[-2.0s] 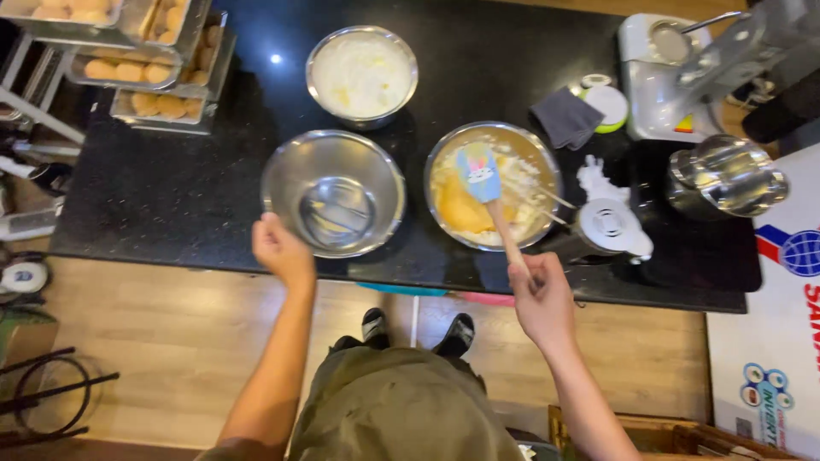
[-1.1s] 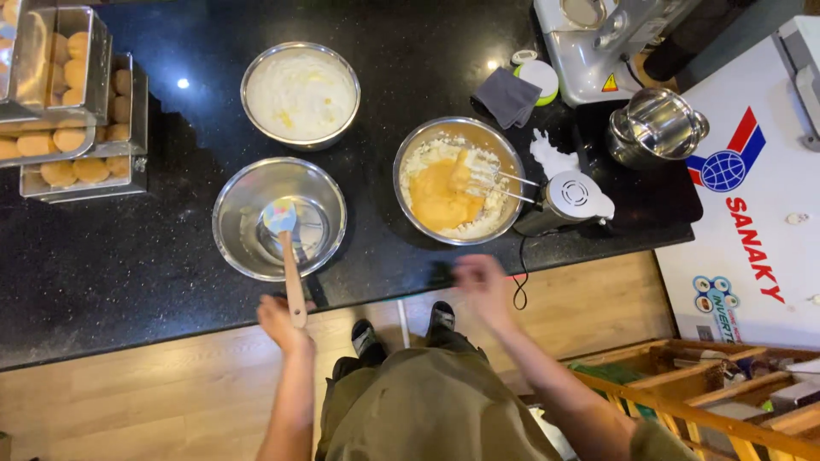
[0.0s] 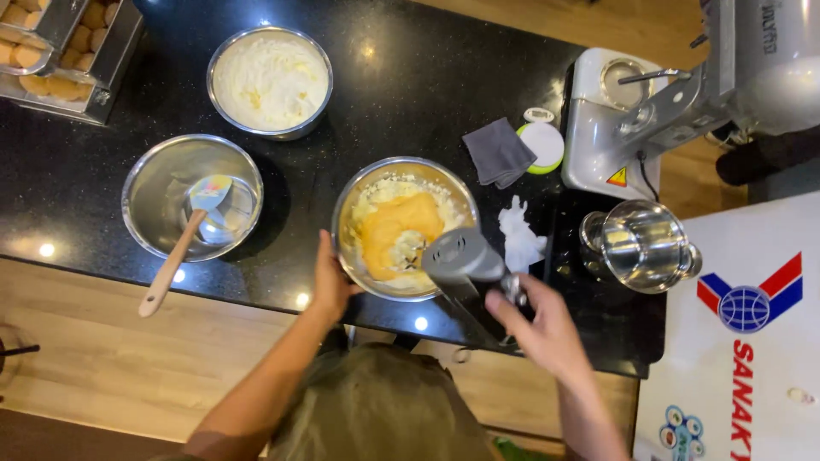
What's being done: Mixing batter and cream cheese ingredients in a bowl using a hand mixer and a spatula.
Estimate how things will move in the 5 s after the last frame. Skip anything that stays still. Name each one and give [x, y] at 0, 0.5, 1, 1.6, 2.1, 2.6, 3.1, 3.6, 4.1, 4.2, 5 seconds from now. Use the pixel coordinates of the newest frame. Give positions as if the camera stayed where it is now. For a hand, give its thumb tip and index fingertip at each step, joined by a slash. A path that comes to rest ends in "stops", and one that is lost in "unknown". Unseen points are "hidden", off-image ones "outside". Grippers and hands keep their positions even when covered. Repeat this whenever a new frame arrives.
electric hand mixer: [474, 282] [387, 239] [389, 244] [398, 220] [408, 209] [415, 209] [417, 208] [422, 207] [442, 213] [446, 213] [458, 222]
left hand: [322, 234]/[363, 238] [320, 222]/[339, 239] [337, 191]/[332, 195] [375, 163]/[392, 166] [377, 150]/[393, 154] [382, 149]/[398, 153] [384, 149]/[400, 152] [385, 153]/[402, 151] [414, 158]/[428, 155] [419, 157]/[432, 155] [436, 167]/[448, 167]
right hand: [493, 305]/[494, 291] [366, 218]/[416, 239] [374, 215]/[423, 240] [371, 187]/[401, 194] [374, 181]/[415, 189] [373, 206]/[393, 157] [376, 211]/[408, 165] [382, 212]/[412, 166] [405, 217]/[437, 164] [408, 218]/[441, 166] [424, 228]/[456, 177]

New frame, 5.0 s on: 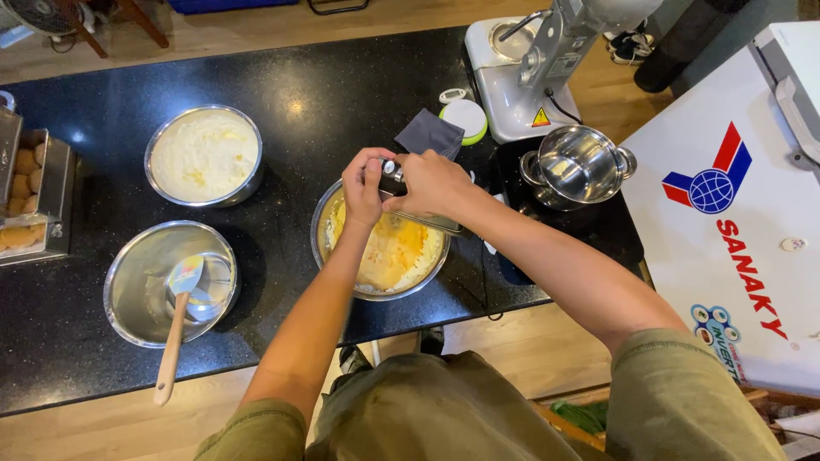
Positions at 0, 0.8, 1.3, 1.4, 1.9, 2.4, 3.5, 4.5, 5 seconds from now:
electric hand mixer: [415, 197] [426, 216] [425, 239] [421, 245] [391, 262] [366, 254] [374, 201] [411, 202] [415, 211]
left hand: [377, 159]/[389, 157] [389, 177]/[405, 175] [388, 199]/[403, 198] [383, 207]/[399, 205] [346, 222]/[365, 220] [311, 216]/[331, 214] [330, 162]/[343, 162] [370, 158]/[383, 161] [377, 166]/[392, 170]
right hand: [388, 214]/[399, 161] [400, 234]/[412, 178] [395, 259]/[401, 197] [392, 265]/[399, 207] [354, 280]/[361, 220] [324, 273]/[353, 236] [333, 217]/[348, 179] [370, 215]/[393, 170] [376, 224]/[401, 181]

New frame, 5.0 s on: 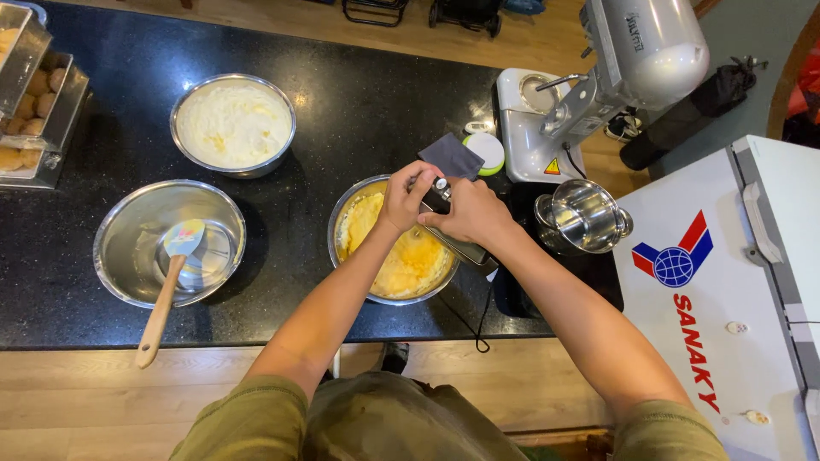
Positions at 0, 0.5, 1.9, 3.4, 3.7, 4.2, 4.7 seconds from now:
steel bowl of yellow batter: [393, 239] [393, 239] [405, 237] [416, 239] [416, 239] [406, 234] [418, 235]
electric hand mixer: [455, 220] [456, 245] [401, 220] [391, 219] [403, 188] [449, 227] [439, 262]
left hand: [431, 172]/[438, 179] [436, 197]/[442, 203] [336, 204]/[342, 232] [330, 200]/[368, 224] [322, 206]/[363, 231] [308, 253]/[354, 263] [351, 274]/[396, 272]
right hand: [421, 224]/[447, 191] [421, 249]/[449, 218] [366, 205]/[402, 196] [359, 211]/[389, 195] [369, 175]/[405, 159] [427, 216]/[455, 200] [413, 252]/[438, 227]

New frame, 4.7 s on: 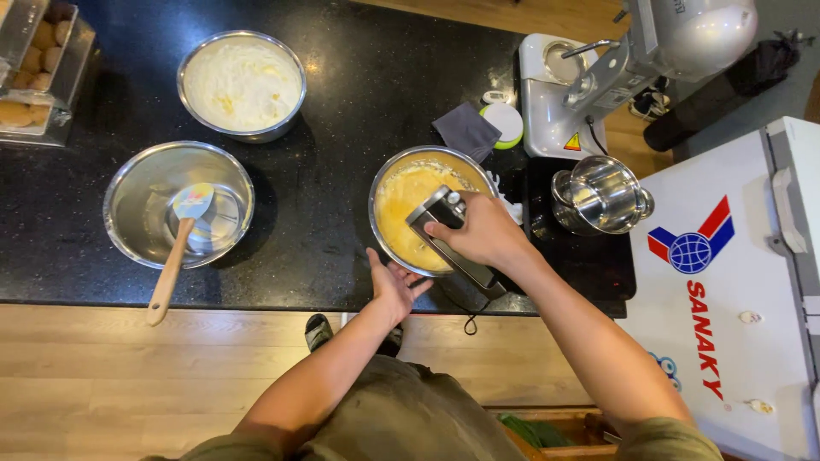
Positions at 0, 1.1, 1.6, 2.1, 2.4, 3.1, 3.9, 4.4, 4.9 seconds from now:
blue spatula with wooden handle: [177, 248] [177, 248] [177, 248] [177, 248] [177, 248] [177, 248] [203, 226] [394, 241] [393, 243]
electric hand mixer: [456, 241] [477, 236] [423, 219] [425, 174] [457, 178] [485, 199] [491, 193] [503, 190] [500, 190]
left hand: [365, 249]/[410, 248] [361, 172]/[374, 193] [339, 173]/[375, 205] [356, 241]/[396, 249] [353, 229]/[385, 247] [361, 210]/[354, 216] [199, 257]/[170, 261] [370, 258]/[358, 247] [380, 253]/[376, 240]
right hand: [430, 230]/[456, 204] [451, 228]/[478, 201] [390, 213]/[417, 180] [396, 161]/[426, 153] [433, 163]/[463, 158] [467, 184]/[494, 179] [471, 178]/[494, 173] [481, 177]/[498, 153] [476, 178]/[500, 167]

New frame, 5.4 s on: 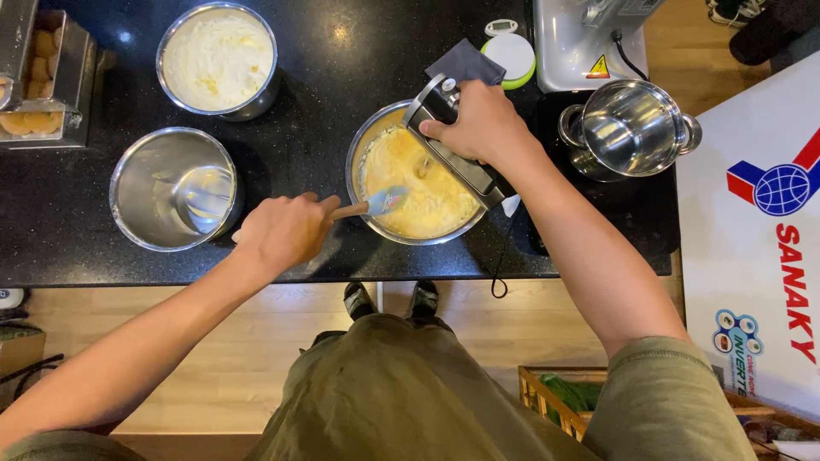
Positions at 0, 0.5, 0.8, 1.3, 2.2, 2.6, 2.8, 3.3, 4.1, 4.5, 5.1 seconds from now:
blue spatula with wooden handle: [343, 211] [335, 217] [324, 216] [133, 239] [138, 235] stops
electric hand mixer: [455, 140] [459, 141] [458, 141] [457, 135] [435, 206] [388, 154] [403, 170] [393, 208] [459, 170] [432, 220] [439, 189]
left hand: [327, 223]/[328, 211] [323, 230]/[306, 224] [307, 233]/[285, 235] [137, 263]/[128, 276] [330, 163]/[355, 184] [309, 158]/[347, 187] [307, 187]/[338, 210] [358, 225]/[399, 222] [321, 178]/[354, 203] [347, 216]/[387, 219] [341, 183]/[372, 196]
right hand: [421, 131]/[458, 114] [425, 130]/[462, 114] [425, 130]/[463, 114] [427, 121]/[463, 111] [399, 201]/[439, 172] [353, 144]/[385, 120] [376, 162]/[402, 132] [362, 192]/[392, 175] [429, 147]/[463, 125] [406, 199]/[429, 169] [424, 147]/[443, 128]

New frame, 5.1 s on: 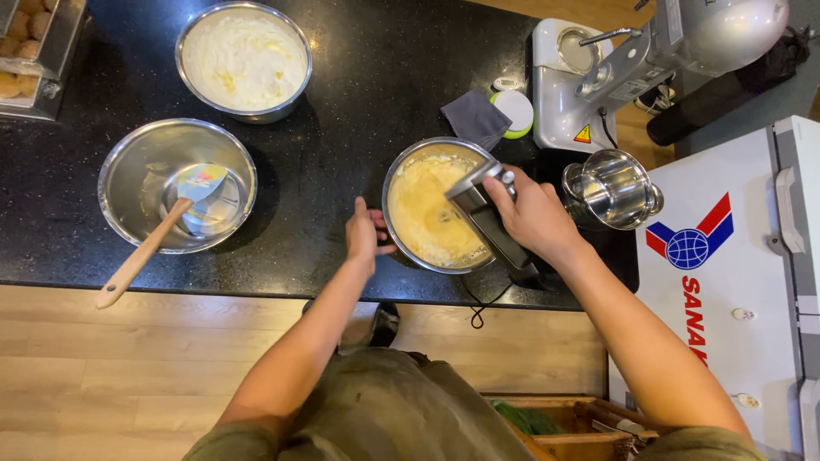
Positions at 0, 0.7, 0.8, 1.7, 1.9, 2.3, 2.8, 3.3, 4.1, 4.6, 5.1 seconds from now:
steel bowl of yellow batter: [447, 205] [448, 210] [447, 209] [442, 203] [436, 193] [447, 208] [449, 209] [443, 206] [441, 199] [431, 193] [442, 195]
electric hand mixer: [491, 218] [428, 190] [422, 173] [449, 221] [460, 188] [447, 223] [466, 244] [454, 236] [422, 163] [508, 202] [447, 211]
left hand: [358, 200]/[385, 216] [354, 173]/[391, 204] [354, 178]/[394, 207] [380, 248]/[414, 248] [371, 236]/[405, 245] [366, 156]/[390, 184] [356, 205]/[394, 229] [360, 219]/[405, 227] [351, 141]/[388, 175] [326, 176]/[369, 200] [375, 233]/[414, 231]
right hand: [488, 180]/[497, 166] [398, 153]/[422, 153] [389, 141]/[421, 135] [432, 206]/[453, 177] [446, 178]/[468, 141] [427, 213]/[452, 174] [443, 228]/[470, 188] [436, 218]/[460, 183] [394, 150]/[417, 126] [492, 182]/[519, 168] [432, 193]/[451, 175]

